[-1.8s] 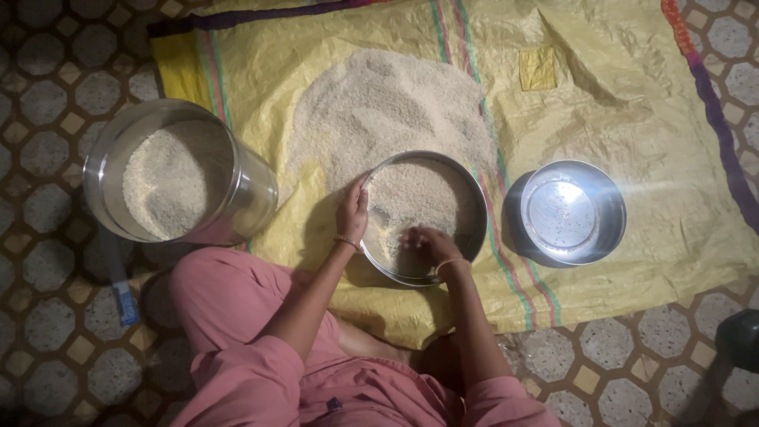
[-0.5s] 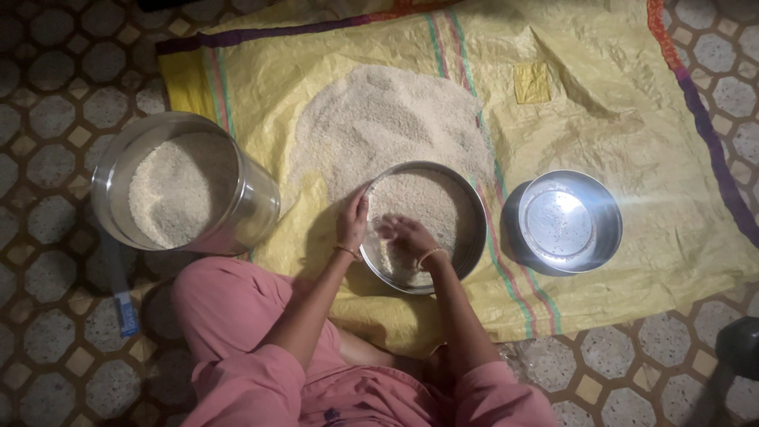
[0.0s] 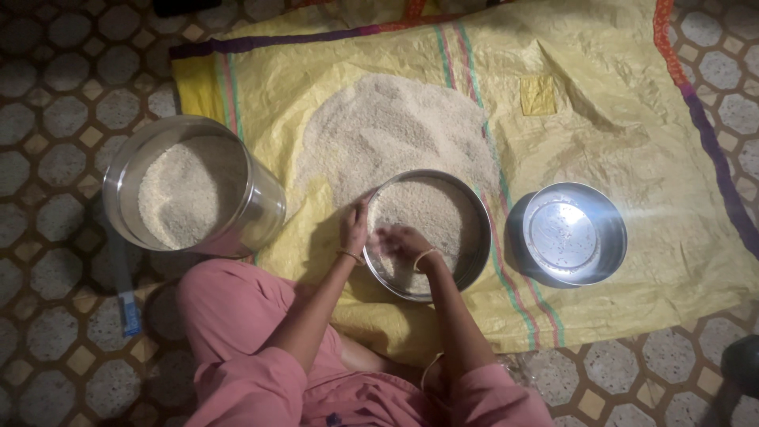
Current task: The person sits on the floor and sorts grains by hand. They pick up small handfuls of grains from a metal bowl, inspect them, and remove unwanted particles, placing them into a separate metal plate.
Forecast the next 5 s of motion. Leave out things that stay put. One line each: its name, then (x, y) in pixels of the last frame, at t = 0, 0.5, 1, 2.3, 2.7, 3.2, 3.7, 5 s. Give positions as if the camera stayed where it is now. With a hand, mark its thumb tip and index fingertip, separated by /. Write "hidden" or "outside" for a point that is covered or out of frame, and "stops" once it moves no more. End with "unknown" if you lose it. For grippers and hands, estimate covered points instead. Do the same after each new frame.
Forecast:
right hand: (389, 226)/(378, 232) (378, 225)/(369, 226) (414, 217)/(403, 217) (463, 244)/(451, 240) (442, 229)/(439, 238) (412, 225)/(404, 227) (403, 222)/(395, 219) (388, 234)/(376, 236)

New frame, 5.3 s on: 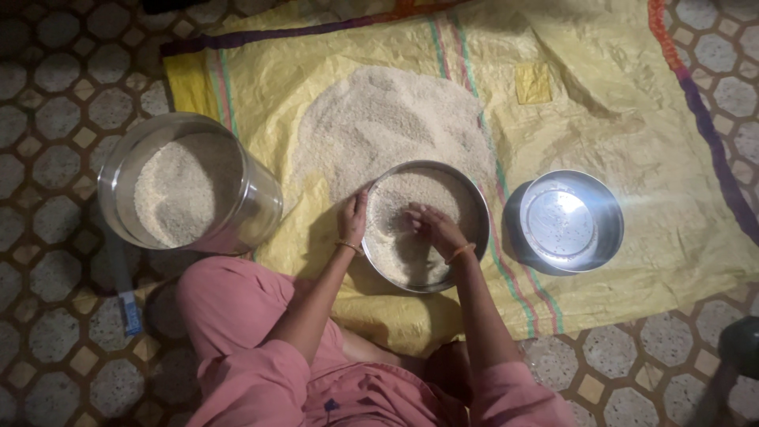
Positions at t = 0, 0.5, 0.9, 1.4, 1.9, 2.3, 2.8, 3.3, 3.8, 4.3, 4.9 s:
right hand: (420, 214)/(409, 209) (435, 216)/(424, 222) (437, 226)/(431, 230) (431, 223)/(427, 231) (411, 230)/(408, 241) (412, 223)/(404, 227) (399, 211)/(393, 214) (385, 224)/(378, 212) (381, 226)/(376, 221) (408, 230)/(396, 229) (415, 239)/(412, 244)

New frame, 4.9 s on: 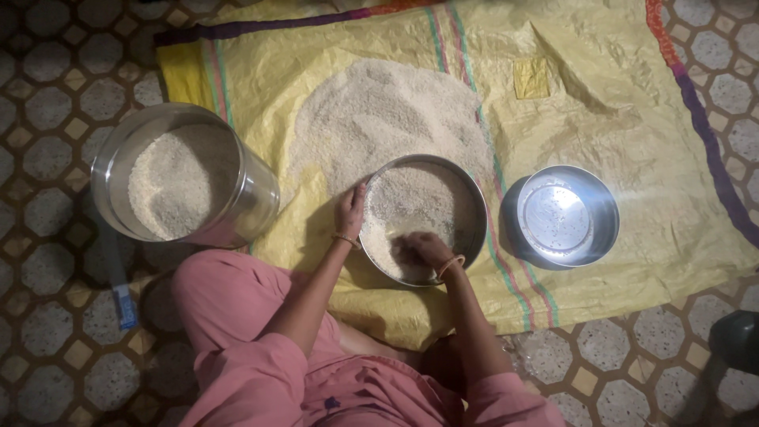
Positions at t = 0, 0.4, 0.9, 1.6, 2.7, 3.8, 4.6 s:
right hand: (410, 234)/(406, 240) (441, 222)/(437, 225) (464, 224)/(453, 224) (414, 209)/(414, 216) (401, 230)/(394, 233) (433, 214)/(433, 214) (447, 190)/(444, 193)

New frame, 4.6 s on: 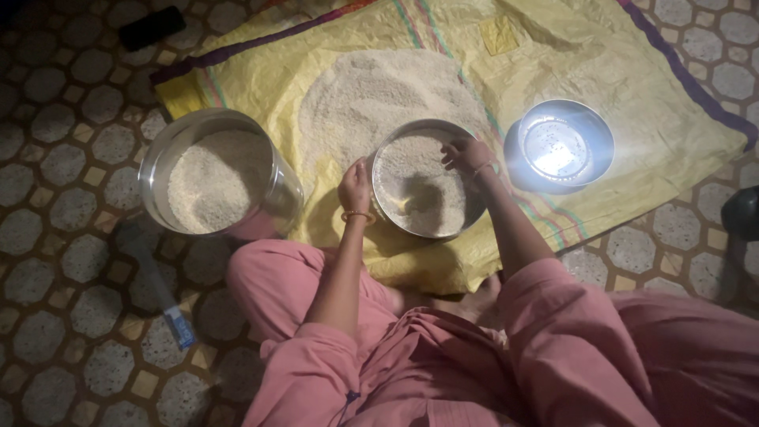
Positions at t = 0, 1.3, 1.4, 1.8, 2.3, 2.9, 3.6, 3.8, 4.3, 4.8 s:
left hand: (361, 164)/(363, 159) (375, 149)/(376, 141) (376, 149)/(376, 141) (378, 152)/(376, 141) (380, 151)/(377, 138) (380, 151)/(377, 137) (381, 152)/(378, 137) (380, 153)/(378, 137) (376, 158)/(372, 146) (377, 157)/(372, 148)
right hand: (446, 146)/(444, 152) (447, 167)/(451, 167) (446, 169)/(446, 166) (428, 179)/(427, 177) (431, 178)/(427, 176) (422, 179)/(422, 180) (524, 138)/(525, 135) (546, 138)/(548, 134) (415, 158)/(407, 158) (452, 160)/(446, 164)

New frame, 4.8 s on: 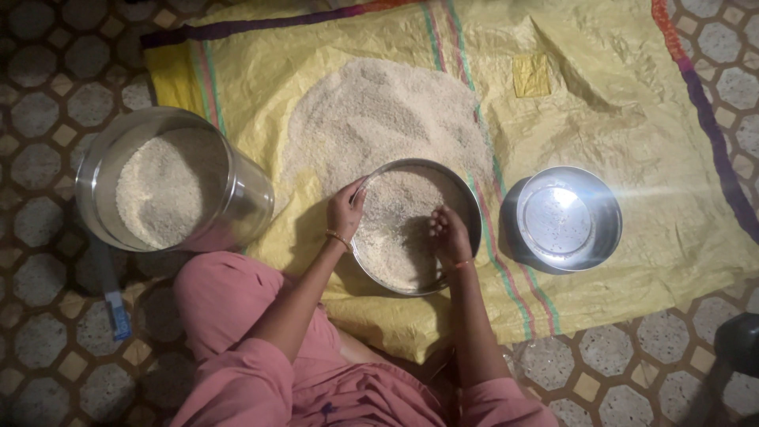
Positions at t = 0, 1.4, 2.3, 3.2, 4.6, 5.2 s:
right hand: (446, 208)/(439, 210) (455, 208)/(448, 208) (370, 238)/(373, 237) (460, 218)/(462, 211) (429, 212)/(427, 201) (424, 208)/(421, 207)

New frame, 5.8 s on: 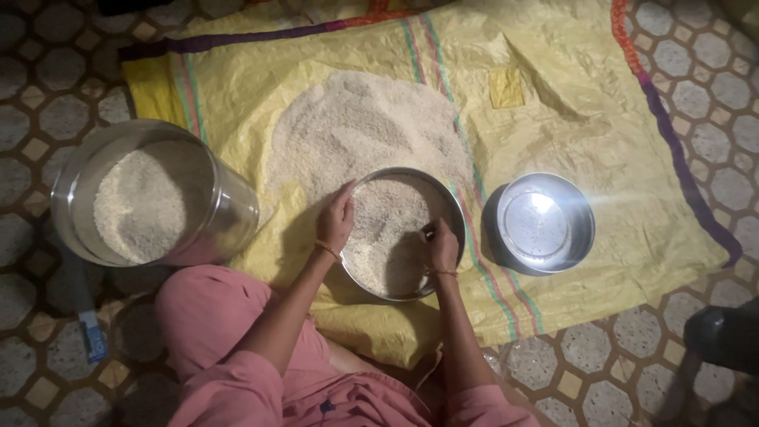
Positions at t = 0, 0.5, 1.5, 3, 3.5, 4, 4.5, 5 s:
right hand: (423, 231)/(427, 229) (417, 211)/(417, 210) (363, 211)/(356, 212) (426, 215)/(421, 213) (398, 214)/(393, 215) (369, 225)/(366, 226) (524, 217)/(528, 209) (396, 204)/(392, 193)

